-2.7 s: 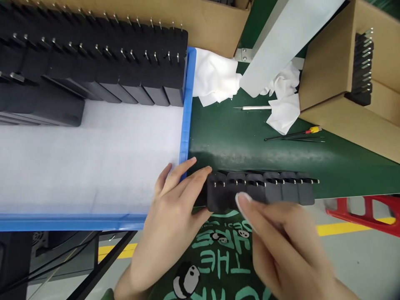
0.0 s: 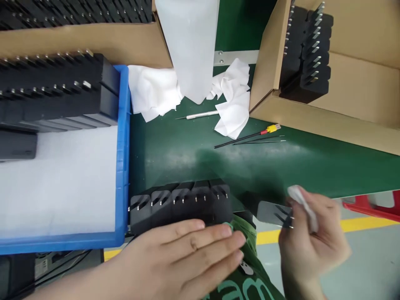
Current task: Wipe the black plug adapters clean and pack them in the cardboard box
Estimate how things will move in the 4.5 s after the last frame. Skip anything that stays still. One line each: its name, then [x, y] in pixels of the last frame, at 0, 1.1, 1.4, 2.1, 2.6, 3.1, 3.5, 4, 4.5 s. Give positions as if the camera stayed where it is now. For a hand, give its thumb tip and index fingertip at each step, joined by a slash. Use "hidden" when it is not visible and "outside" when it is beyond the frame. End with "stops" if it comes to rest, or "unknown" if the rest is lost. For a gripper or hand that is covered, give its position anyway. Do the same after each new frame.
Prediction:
white wiping cloth: [303, 206] [300, 191] [261, 210] [274, 224] [274, 171] stops
three black plug adapters: [162, 208] [162, 208] [162, 208] [162, 208] [185, 203] [94, 253] [139, 261] [114, 215] hidden
three black plug adapters: [219, 204] [219, 204] [219, 204] [219, 204] [214, 205] [277, 246] [235, 249] [232, 188] [232, 188]
left hand: [209, 264]/[238, 252] [191, 241]/[188, 206] [161, 220]/[156, 187] [153, 241]/[109, 188] [192, 220]/[179, 188] unknown
right hand: [297, 199]/[308, 186] [294, 201]/[302, 191] [263, 226]/[251, 207] [248, 227]/[239, 210] [202, 232]/[203, 185] [296, 284]/[238, 193] [274, 229]/[210, 202] unknown

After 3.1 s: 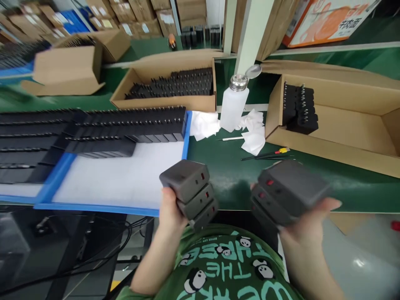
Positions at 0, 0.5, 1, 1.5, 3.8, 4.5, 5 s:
three black plug adapters: [189, 193] [206, 208] [188, 186] hidden [197, 169] outside [326, 111]
three black plug adapters: [288, 196] [264, 208] [258, 181] stops
left hand: [179, 187]/[199, 170] [175, 179]/[213, 183] [154, 168]/[182, 165] unknown
right hand: [294, 196]/[264, 169] [284, 181]/[247, 179] [213, 216]/[236, 168] [194, 235]/[184, 209] [196, 217]/[175, 185] [374, 114]/outside [324, 110]/[321, 104]

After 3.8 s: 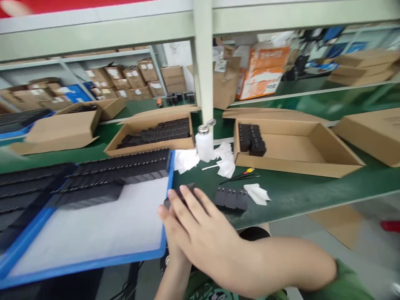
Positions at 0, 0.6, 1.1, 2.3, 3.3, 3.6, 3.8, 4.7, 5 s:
three black plug adapters: [178, 196] [296, 125] [273, 138] [266, 132] stops
three black plug adapters: [231, 199] [231, 199] [231, 199] [216, 201] [204, 199] [204, 199] [212, 197] [255, 139] [248, 145]
left hand: [183, 200]/[188, 192] [205, 208]/[199, 178] unknown
right hand: [176, 233]/[158, 207] [284, 140]/[306, 100] [271, 137]/[268, 133] [241, 215]/[238, 187] [219, 272]/[205, 248] [219, 227]/[207, 189] [216, 218]/[207, 181] [257, 143]/[254, 128] [248, 151]/[244, 141]

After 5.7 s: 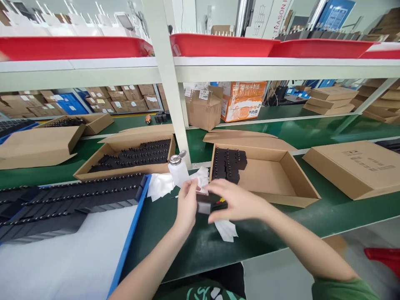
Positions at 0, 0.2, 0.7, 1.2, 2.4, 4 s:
white wiping cloth: [226, 230] [226, 230] [226, 230] [226, 230] [226, 230] [225, 244]
three black plug adapters: [25, 233] [25, 233] [25, 233] [20, 239] [56, 246] [159, 259]
three black plug adapters: [64, 225] [64, 225] [64, 225] [64, 225] [71, 251] [196, 245]
left hand: [198, 178]/[199, 185] [212, 170]/[215, 175] [210, 195]/[209, 190] [35, 245]/[16, 229] [61, 251]/[58, 233] [153, 271]/[156, 234]
right hand: [210, 207]/[203, 185] [225, 196]/[219, 187] [228, 187]/[237, 179] unknown

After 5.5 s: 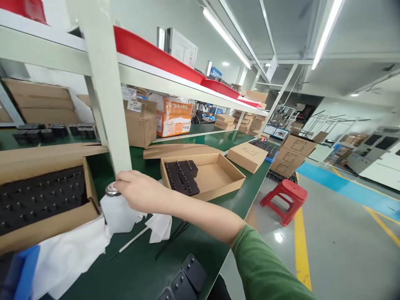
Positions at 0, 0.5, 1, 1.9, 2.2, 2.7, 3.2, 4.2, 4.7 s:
white wiping cloth: hidden hidden outside outside outside hidden hidden [161, 261] [168, 255]
right hand: [127, 189]/[117, 192] [128, 189]/[117, 195] outside [147, 292]/outside outside unknown

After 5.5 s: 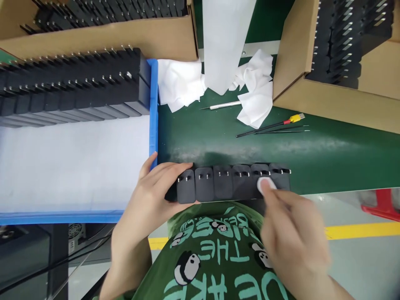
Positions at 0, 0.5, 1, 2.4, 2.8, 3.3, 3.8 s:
white wiping cloth: [266, 185] [239, 187] [235, 187] [206, 190] [208, 189] [239, 210] [287, 242]
three black plug adapters: [204, 184] [204, 184] [204, 184] [204, 184] [204, 184] [212, 182] [154, 219]
left hand: [199, 196]/[194, 168] [198, 196]/[192, 169] [196, 192]/[192, 168] [191, 190]/[190, 167] [193, 193]/[189, 168] [221, 208]/[219, 166] unknown
right hand: [269, 202]/[262, 180] [244, 205]/[229, 184] [246, 209]/[227, 188] [212, 213]/[190, 194] [216, 206]/[196, 191] unknown

